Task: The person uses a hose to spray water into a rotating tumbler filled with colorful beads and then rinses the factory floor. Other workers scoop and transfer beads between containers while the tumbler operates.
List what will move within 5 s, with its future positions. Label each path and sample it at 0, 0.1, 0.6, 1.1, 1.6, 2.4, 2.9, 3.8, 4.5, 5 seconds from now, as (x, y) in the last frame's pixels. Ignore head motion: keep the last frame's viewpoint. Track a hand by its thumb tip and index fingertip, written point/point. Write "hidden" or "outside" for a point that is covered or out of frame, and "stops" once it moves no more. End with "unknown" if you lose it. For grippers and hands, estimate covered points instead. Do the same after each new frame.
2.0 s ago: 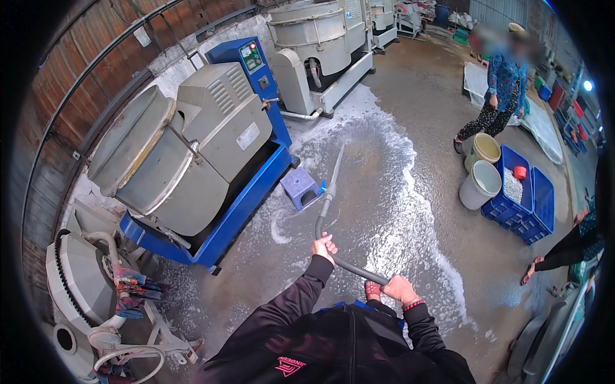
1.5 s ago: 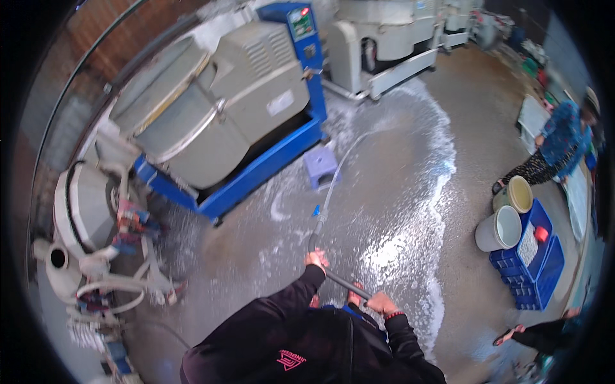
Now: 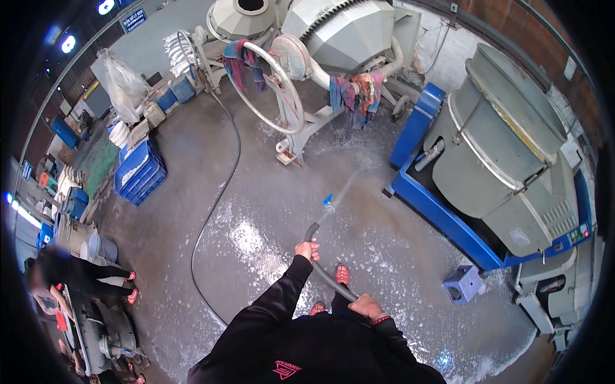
gray water hose with blue valve: (332, 282) (330, 270) (296, 271) (230, 242) (212, 193) (217, 136) (211, 128) (220, 148) (249, 173) (279, 191)
left hand: (313, 245)/(313, 240) (310, 236)/(311, 231) (266, 255)/(267, 254) (213, 228)/(213, 226) (202, 185)/(203, 184) (212, 129)/(211, 129) (212, 122)/(210, 122) (235, 148)/(233, 144) (286, 164)/(287, 161) (311, 205)/(313, 200)
right hand: (351, 306)/(356, 306) (351, 294)/(354, 293) (326, 280)/(327, 276) (249, 241)/(260, 241) (225, 186)/(234, 188) (224, 132)/(231, 136) (214, 128)/(221, 131) (210, 146)/(213, 155) (225, 183)/(225, 189) (250, 188)/(246, 194)

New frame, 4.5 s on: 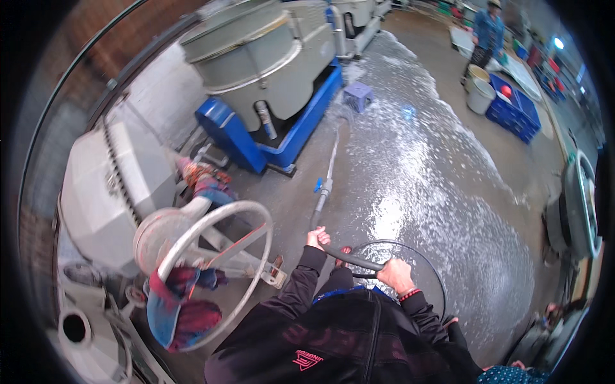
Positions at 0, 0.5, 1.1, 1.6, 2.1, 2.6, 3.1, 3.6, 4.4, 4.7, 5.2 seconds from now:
gray water hose with blue valve: (352, 259) (358, 221) (394, 192) (450, 134) (468, 117) (452, 101) (450, 78) (461, 67) (429, 58) (423, 56) (405, 47)
left hand: (323, 226)/(318, 228) (354, 196)/(349, 195) (402, 171)/(398, 168) (415, 116)/(411, 118) (428, 108)/(426, 114) (420, 98)/(419, 103) (425, 78)/(425, 80) (436, 64)/(436, 67) (408, 53)/(406, 55) (405, 48)/(402, 49) (413, 40)/(410, 41)
right hand: (383, 272)/(387, 271) (376, 238)/(381, 245) (411, 210)/(413, 204) (479, 137)/(478, 135) (496, 100)/(502, 109) (470, 85)/(475, 91) (466, 64)/(470, 69) (472, 56)/(476, 60) (440, 55)/(443, 59) (430, 51)/(430, 52) (403, 52)/(400, 52)

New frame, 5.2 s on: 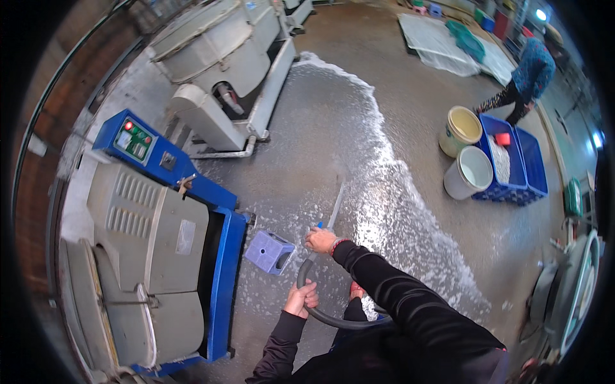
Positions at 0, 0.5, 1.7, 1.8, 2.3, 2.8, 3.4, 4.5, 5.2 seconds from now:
gray water hose with blue valve: (304, 271) (350, 255) outside outside outside outside hidden outside outside
left hand: (315, 286)/(310, 283) (346, 264)/(345, 262) outside outside outside unknown
right hand: (308, 247)/(304, 238) (374, 254)/(372, 247) outside outside outside outside unknown

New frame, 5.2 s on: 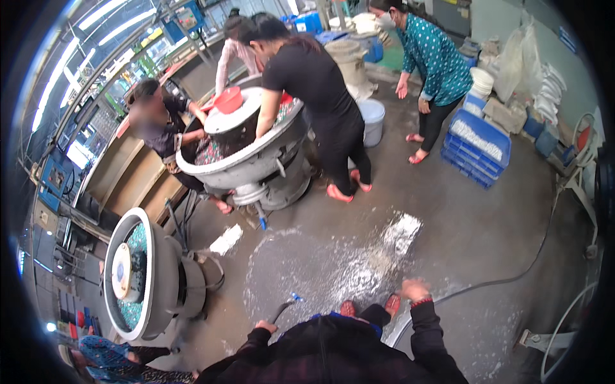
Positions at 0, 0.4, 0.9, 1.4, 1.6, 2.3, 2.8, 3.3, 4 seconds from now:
gray water hose with blue valve: (280, 310) (296, 303) (280, 328) (299, 279) (294, 260) (294, 213) (249, 195) (222, 175) (216, 169)
left hand: (276, 327)/(270, 329) (294, 313)/(288, 319) (278, 339)/(274, 347) (296, 296)/(296, 303) (294, 277)/(297, 286) (306, 213)/(300, 221) (269, 205)/(254, 209) (235, 185)/(215, 184) (221, 157)/(210, 160)
right hand: (393, 283)/(396, 273) (320, 324)/(312, 317) (335, 342)/(327, 341) (417, 231)/(422, 220) (324, 208)/(328, 194) (264, 179)/(264, 189) (224, 150)/(223, 160) (205, 134)/(207, 144) (208, 146)/(210, 145)

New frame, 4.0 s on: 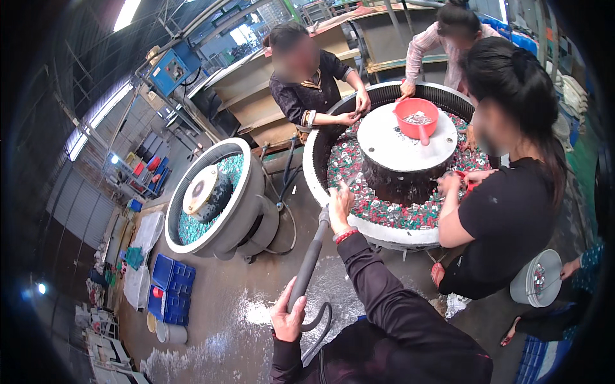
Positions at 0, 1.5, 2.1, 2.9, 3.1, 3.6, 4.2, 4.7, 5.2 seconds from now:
gray water hose with blue valve: (307, 264) (346, 258) (377, 260) (377, 255) (377, 257) (365, 265) (335, 258) (328, 255) (340, 255)
left hand: (304, 298)/(294, 280) (340, 292)/(331, 268) (364, 291)/(354, 264) (371, 287)/(359, 264) (368, 291)/(358, 267) (351, 295)/(344, 271) (332, 276)/(321, 260) (327, 275)/(314, 260) (340, 286)/(324, 267)
right hand: (332, 191)/(337, 187) (351, 204)/(351, 204) (373, 201)/(369, 207) (363, 204)/(359, 211) (363, 206)/(357, 212) (365, 204)/(361, 208) (355, 196)/(350, 203) (347, 211)/(340, 199) (348, 208)/(339, 197)

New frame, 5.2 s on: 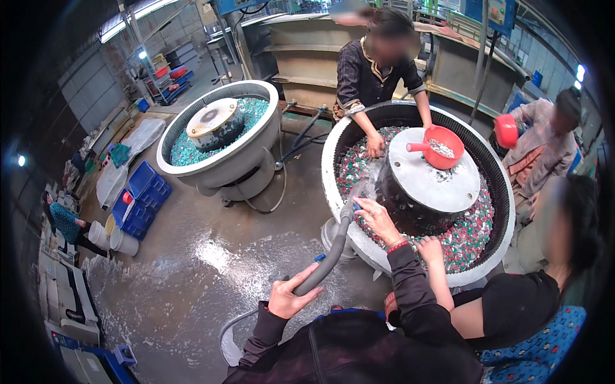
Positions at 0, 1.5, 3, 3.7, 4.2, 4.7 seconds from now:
gray water hose with blue valve: (332, 257) (224, 348) outside hidden hidden hidden
left hand: (320, 290)/(314, 265) (227, 377)/(224, 360) unknown
right hand: (358, 213)/(355, 197) (193, 314)/(200, 311) (193, 327)/(186, 319) unknown

